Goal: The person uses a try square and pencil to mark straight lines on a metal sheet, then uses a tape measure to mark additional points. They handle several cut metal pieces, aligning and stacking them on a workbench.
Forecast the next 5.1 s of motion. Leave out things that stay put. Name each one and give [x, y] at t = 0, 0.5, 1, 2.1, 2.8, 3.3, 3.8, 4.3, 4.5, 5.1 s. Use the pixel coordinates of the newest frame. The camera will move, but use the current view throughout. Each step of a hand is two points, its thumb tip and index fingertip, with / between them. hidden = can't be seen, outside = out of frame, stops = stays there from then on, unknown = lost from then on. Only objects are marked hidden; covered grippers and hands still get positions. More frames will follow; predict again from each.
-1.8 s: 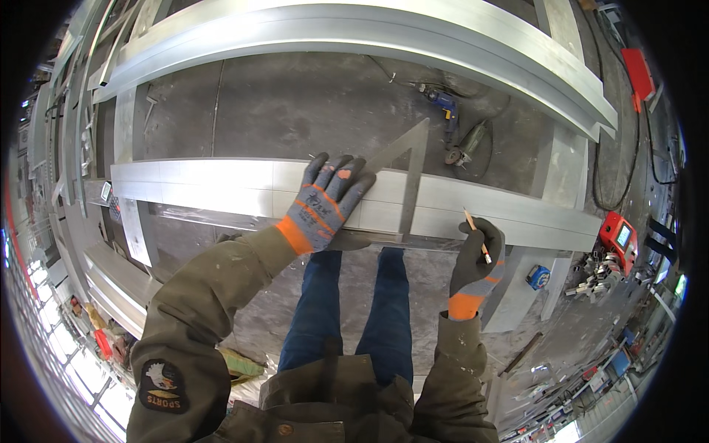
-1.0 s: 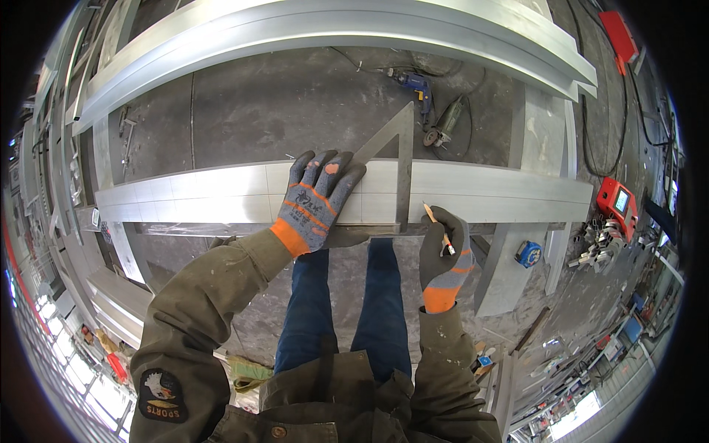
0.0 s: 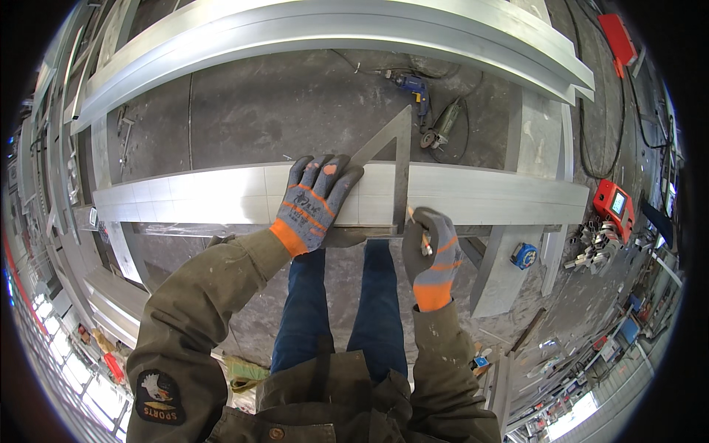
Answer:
metal triangular try square: [402, 168] [402, 169] [404, 169] [432, 166] [436, 168] stops
orange wooden pencil: [421, 230] [428, 195] [427, 194] [468, 232] [468, 228] [466, 229] [458, 225] [470, 197] [467, 195] [463, 217]
left hand: [353, 233]/[351, 170] [340, 216]/[357, 168] [355, 234]/[354, 172] [382, 229]/[389, 170] [392, 231]/[396, 167] [395, 230]/[396, 165] [392, 226]/[394, 165] [379, 214]/[397, 167] [377, 212]/[397, 168] [392, 229]/[394, 170]
right hand: [415, 227]/[419, 219] [428, 188]/[426, 177] [419, 188]/[422, 181] [470, 231]/[467, 218] [466, 226]/[466, 215] [463, 225]/[463, 212] [453, 222]/[457, 215] [469, 190]/[467, 181] [465, 190]/[464, 180] [458, 212]/[458, 207]

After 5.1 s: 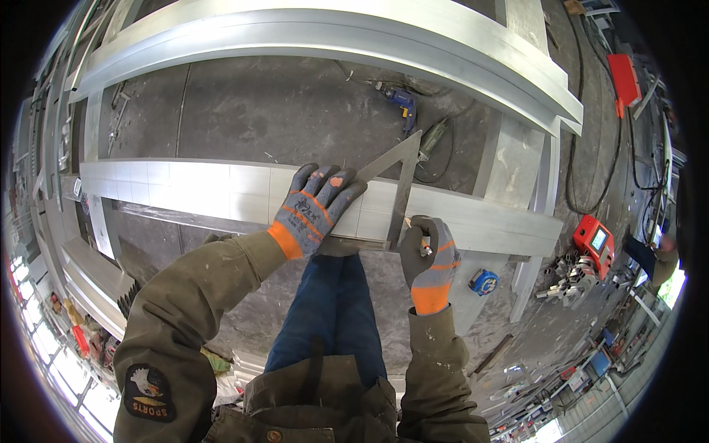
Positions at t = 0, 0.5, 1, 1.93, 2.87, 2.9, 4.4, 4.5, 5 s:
metal triangular try square: [404, 187] [426, 192] [433, 191] [435, 191] [436, 192] [435, 192] [459, 195] stops
orange wooden pencil: [420, 236] [468, 255] [455, 255] [452, 253] [461, 229] [461, 226] [488, 257] [486, 257] [481, 254]
left hand: [350, 238]/[357, 182] [373, 239]/[387, 187] [384, 250]/[393, 187] [384, 244]/[395, 187] [373, 221]/[397, 186] [373, 221]/[396, 186] [409, 248]/[420, 191] [407, 248]/[420, 190] [412, 249]/[425, 191]
right hand: [415, 231]/[416, 225] [468, 251]/[465, 242] [453, 251]/[453, 240] [449, 247]/[450, 236] [457, 227]/[457, 219] [456, 222]/[457, 213] [488, 253]/[484, 246] [485, 252]/[483, 244] [477, 250]/[479, 241]

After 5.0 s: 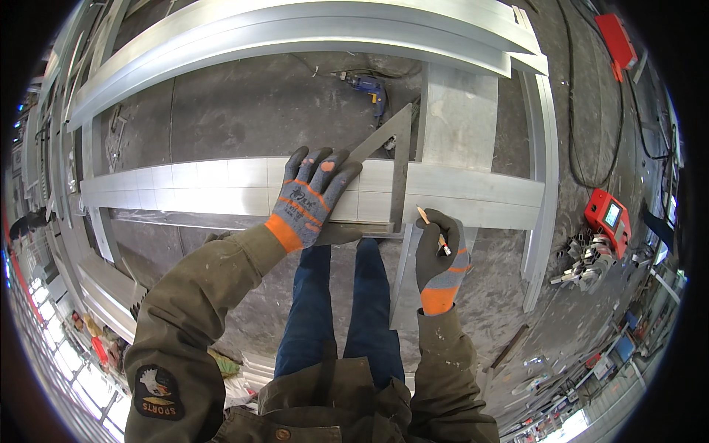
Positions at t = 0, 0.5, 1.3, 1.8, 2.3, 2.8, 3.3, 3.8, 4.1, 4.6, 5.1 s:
metal triangular try square: [401, 165] [402, 165] [403, 168] [403, 167] [405, 168] [422, 170] [437, 171] stops
orange wooden pencil: [434, 230] [431, 231] [426, 255] [430, 193] [429, 217] [484, 232] [474, 229] [465, 226] [465, 226] [464, 226] hidden
left hand: [354, 230]/[353, 165] [352, 230]/[353, 165] [347, 216]/[358, 163] [357, 228]/[355, 166] [350, 219]/[353, 168] [372, 215]/[382, 168] [395, 236]/[396, 167] [396, 235]/[395, 166] [395, 234]/[395, 166] stops
right hand: [428, 226]/[430, 216] [424, 225]/[428, 215] [418, 242]/[420, 236] [425, 189]/[425, 181] [422, 205]/[421, 200] [487, 220]/[474, 218] [471, 223]/[466, 213] [461, 224]/[463, 211] stops

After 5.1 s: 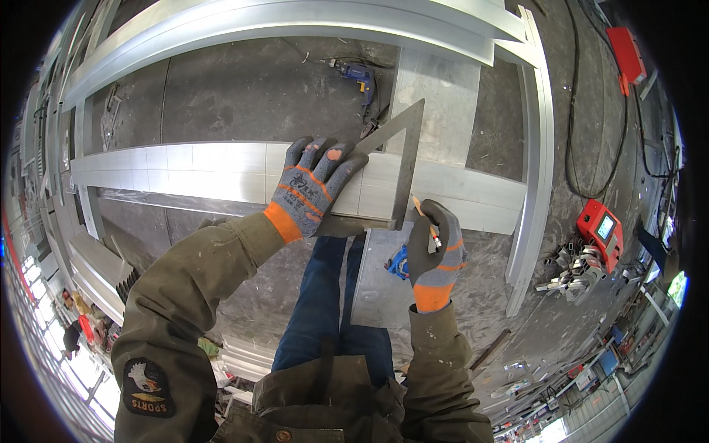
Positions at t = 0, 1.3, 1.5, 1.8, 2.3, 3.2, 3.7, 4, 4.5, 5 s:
metal triangular try square: [408, 163] [408, 162] [409, 163] [409, 163] [411, 165] [440, 168] stops
orange wooden pencil: hidden [439, 230] [440, 190] [438, 189] [438, 213] [480, 233] [470, 233] [460, 234] [458, 228] [459, 228]
left hand: [357, 221]/[361, 157] [354, 213]/[362, 155] [349, 210]/[362, 155] [348, 210]/[362, 158] [354, 215]/[364, 158] [386, 231]/[395, 164] stops

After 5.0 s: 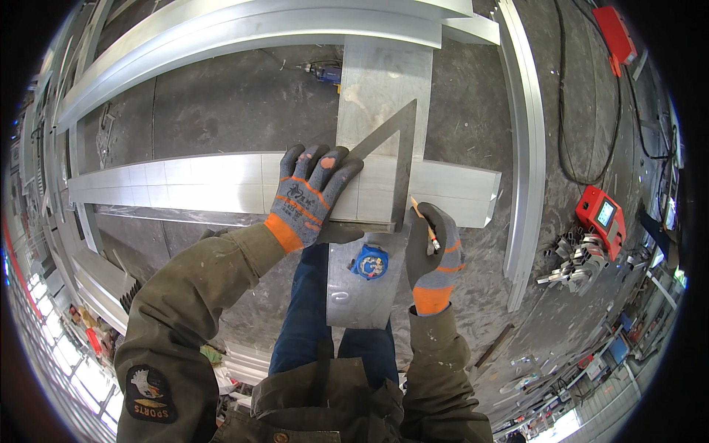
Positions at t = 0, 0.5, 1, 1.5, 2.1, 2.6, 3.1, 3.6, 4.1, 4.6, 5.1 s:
metal triangular try square: [403, 163] [404, 163] [405, 164] [405, 163] [427, 165] [438, 165] [440, 166] stops
orange wooden pencil: [425, 224] [422, 258] [433, 189] [432, 199] [480, 233] [472, 230] [463, 226] [466, 225] [460, 225] [474, 199] [469, 192]
left hand: [353, 230]/[355, 163] [355, 232]/[356, 164] [355, 236]/[357, 165] [356, 234]/[358, 164] [382, 232]/[383, 164] [388, 224]/[395, 163] [393, 229]/[396, 164] [389, 229]/[393, 165] [390, 233]/[394, 166] [387, 222]/[398, 164] [397, 222]/[404, 164]
right hand: [417, 224]/[422, 209] [418, 242]/[416, 238] [429, 183]/[429, 171] [427, 192]/[424, 183] [478, 228]/[473, 218] [467, 226]/[466, 214] [462, 222]/[461, 209] [459, 224]/[464, 212] [458, 221]/[457, 209] [470, 196]/[467, 186] [466, 188]/[464, 177]

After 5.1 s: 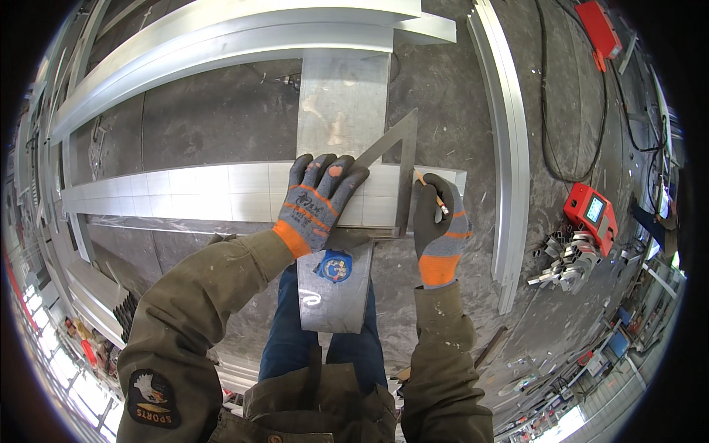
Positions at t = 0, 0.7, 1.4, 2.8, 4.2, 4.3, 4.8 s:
metal triangular try square: [407, 169] [410, 183] [353, 239] hidden [367, 257] stops
orange wooden pencil: [433, 193] [426, 282] [405, 267] hidden [132, 334] [129, 332] [293, 268]
blue tape measure: [335, 267] [335, 267] [374, 290] [212, 415] [105, 390] [103, 381] [193, 344]
left hand: [363, 226]/[365, 169] [354, 230]/[369, 210] [319, 297]/[314, 259] outside/[160, 438] [139, 369]/[138, 348] [143, 358]/[144, 340] [116, 236]/[123, 226]
right hand: [430, 188]/[428, 178] [413, 275]/[420, 262] [362, 283]/[391, 265] [187, 383]/[186, 371] [148, 364]/[137, 347] [142, 361]/[130, 343] [274, 290]/[288, 281]

